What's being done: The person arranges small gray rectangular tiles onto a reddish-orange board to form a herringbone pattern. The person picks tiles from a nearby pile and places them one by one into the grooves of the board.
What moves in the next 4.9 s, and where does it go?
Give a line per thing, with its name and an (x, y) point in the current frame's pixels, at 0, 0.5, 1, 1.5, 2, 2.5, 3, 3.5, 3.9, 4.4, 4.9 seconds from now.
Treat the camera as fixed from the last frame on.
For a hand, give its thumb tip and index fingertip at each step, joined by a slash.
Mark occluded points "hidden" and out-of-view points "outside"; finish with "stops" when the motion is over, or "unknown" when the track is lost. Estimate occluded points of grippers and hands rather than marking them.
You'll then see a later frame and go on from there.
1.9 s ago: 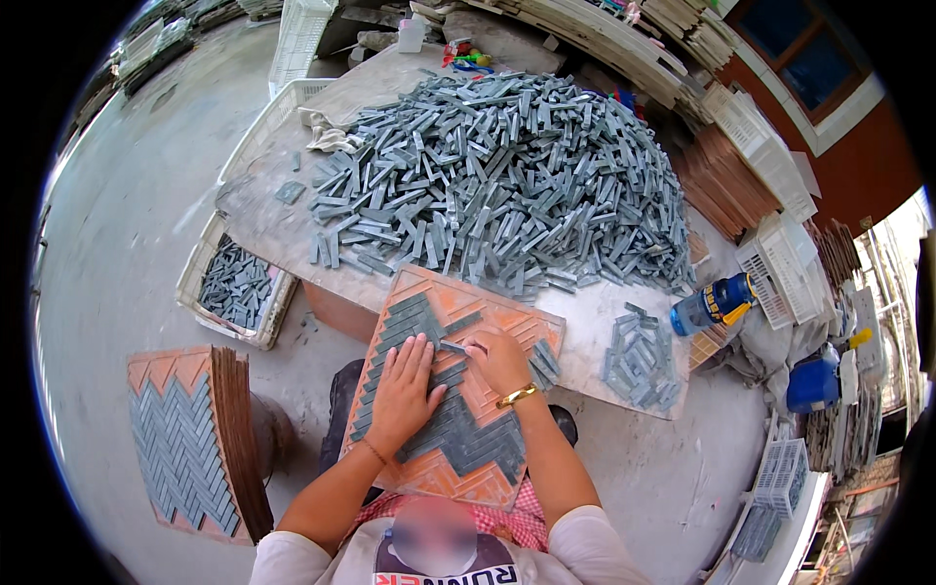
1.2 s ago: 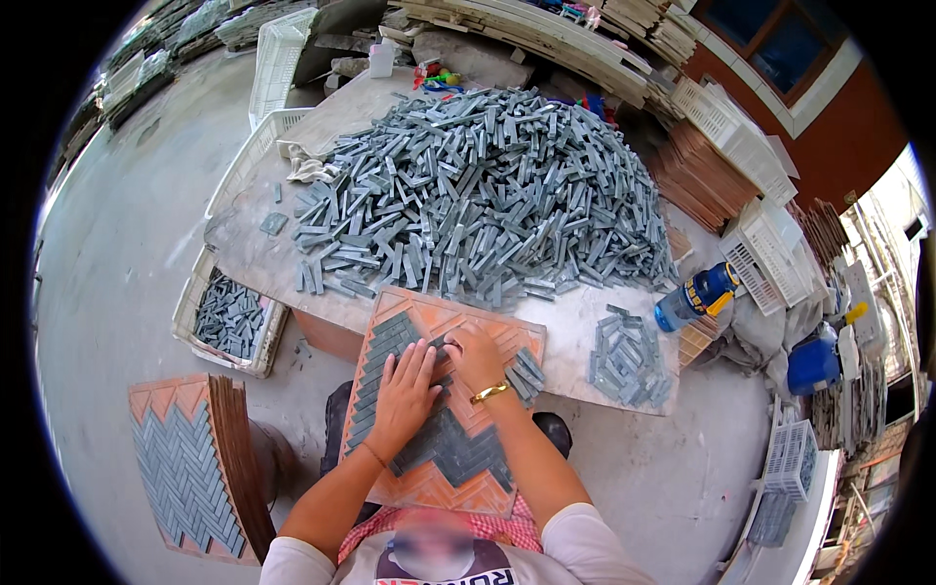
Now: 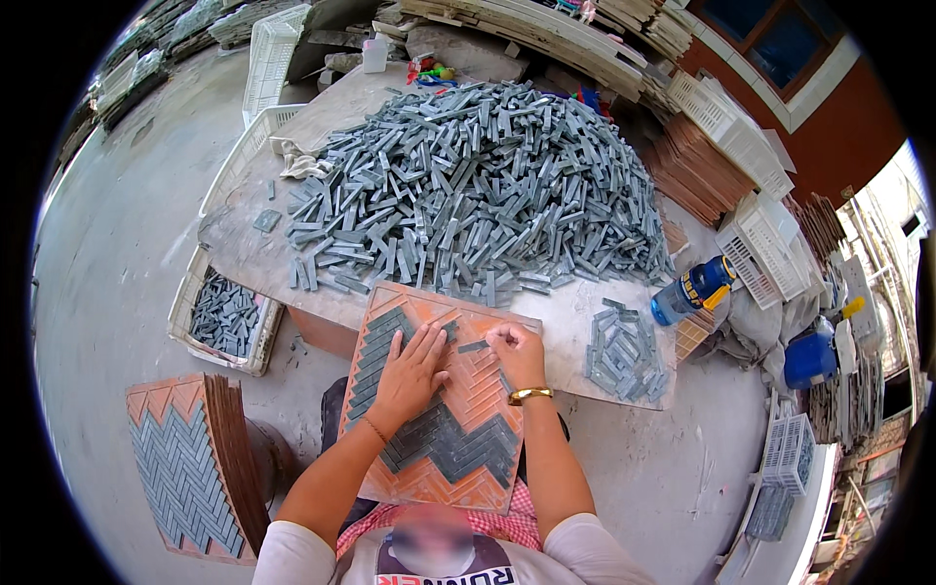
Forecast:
small gray rectangular tile: (472, 347) (444, 347) hidden hidden hidden hidden hidden hidden hidden hidden hidden
small gray rectangular tile: hidden hidden (470, 267) (472, 357) (472, 361) (477, 362) (449, 360) hidden hidden hidden hidden
small gray rectangular tile: hidden hidden hidden hidden hidden hidden hidden (490, 284) (497, 281) (470, 388) (458, 382)
left hand: (445, 373)/(438, 331) (440, 395)/(426, 348) (446, 396)/(435, 353) unknown
right hand: (487, 333)/(488, 332) (446, 340)/(450, 340) (464, 279)/(469, 267) (469, 362)/(469, 345) (480, 372)/(482, 358) (490, 370)/(483, 362) (460, 347)/(461, 342) (470, 319)/(479, 319) (488, 296)/(496, 299) (471, 399)/(477, 389) (459, 393)/(466, 383)

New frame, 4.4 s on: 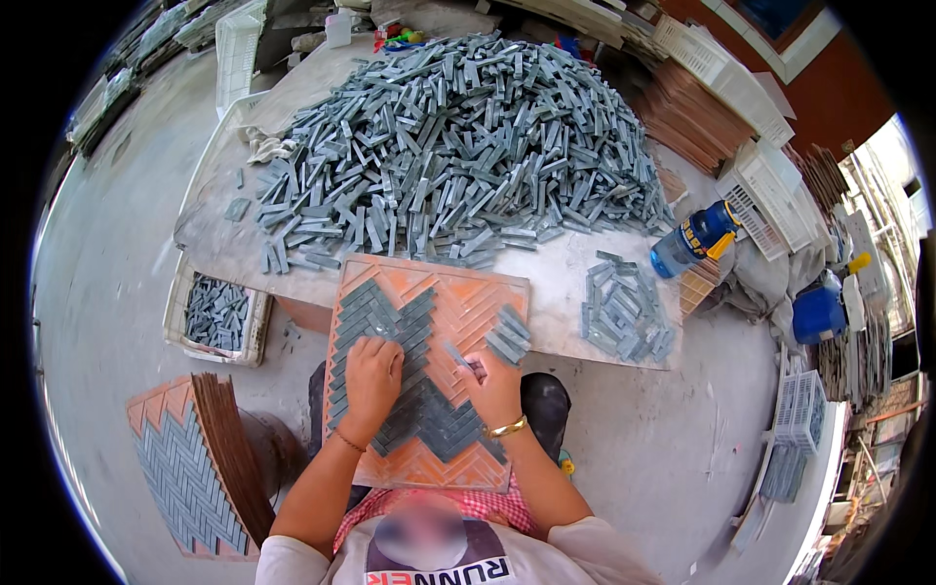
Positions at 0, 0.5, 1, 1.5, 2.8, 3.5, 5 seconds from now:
small gray rectangular tile: (458, 358) (445, 353) (439, 383) hidden hidden hidden hidden
left hand: (397, 356)/(398, 352) (428, 380)/(421, 335) (438, 389)/(420, 336) (446, 418)/(436, 368) unknown
right hand: (461, 371)/(467, 359) (447, 365)/(454, 353) (446, 392)/(452, 381) (476, 315)/(476, 310) (523, 331)/(524, 321) (456, 280)/(462, 269) (438, 253)/(451, 242)

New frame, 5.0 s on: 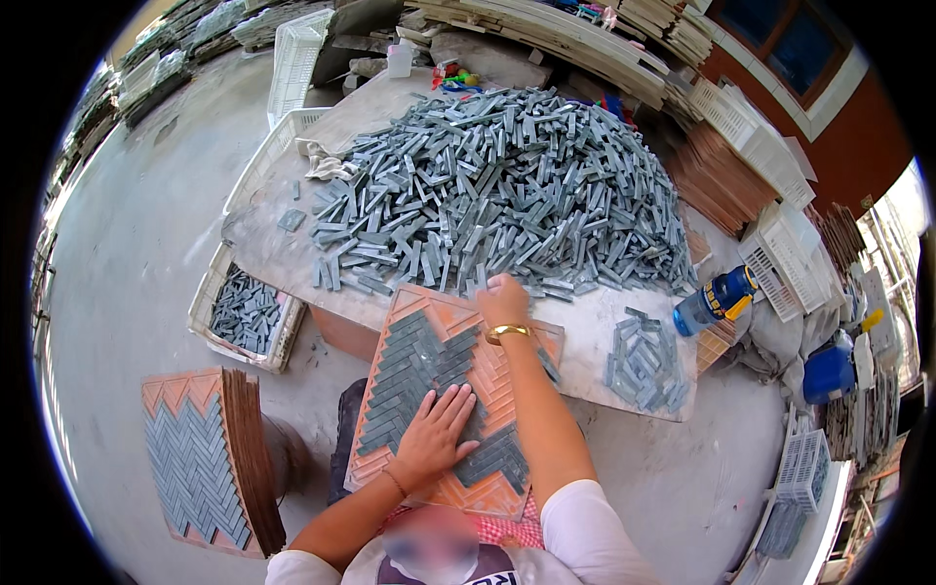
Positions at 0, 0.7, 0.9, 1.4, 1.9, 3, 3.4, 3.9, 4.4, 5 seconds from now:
small gray rectangular tile: (483, 279) (476, 384) (477, 384) hidden hidden hidden hidden hidden hidden hidden
small gray rectangular tile: hidden hidden hidden hidden (491, 296) (529, 335) hidden hidden hidden hidden
small gray rectangular tile: hidden hidden hidden hidden hidden hidden hidden (505, 279) (483, 368) (482, 375)
right hand: (478, 294)/(490, 286) (483, 393)/(486, 385) (484, 389)/(487, 382) (481, 317)/(489, 319) (487, 297)/(493, 289) (524, 331)/(526, 326) (494, 286)/(506, 282) (502, 279)/(515, 276) (493, 364)/(499, 358) (480, 376)/(483, 369)

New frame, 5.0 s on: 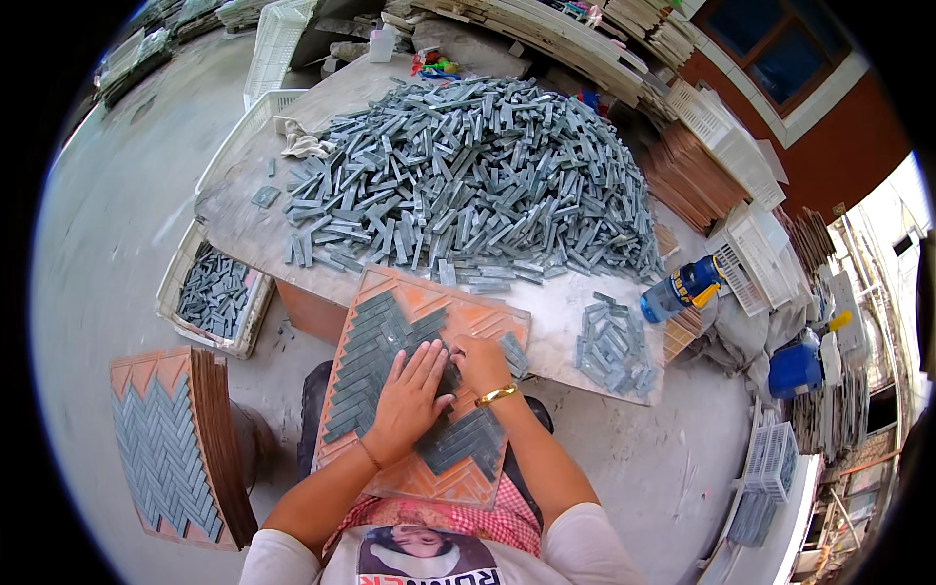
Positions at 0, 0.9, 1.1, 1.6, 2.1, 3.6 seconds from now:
small gray rectangular tile: hidden (459, 288) (450, 345) (441, 342) hidden hidden
right hand: (450, 357)/(453, 350) (463, 302)/(469, 296) (457, 356)/(462, 344) (445, 346)/(449, 339) (480, 381)/(509, 339) (479, 374)/(505, 353)

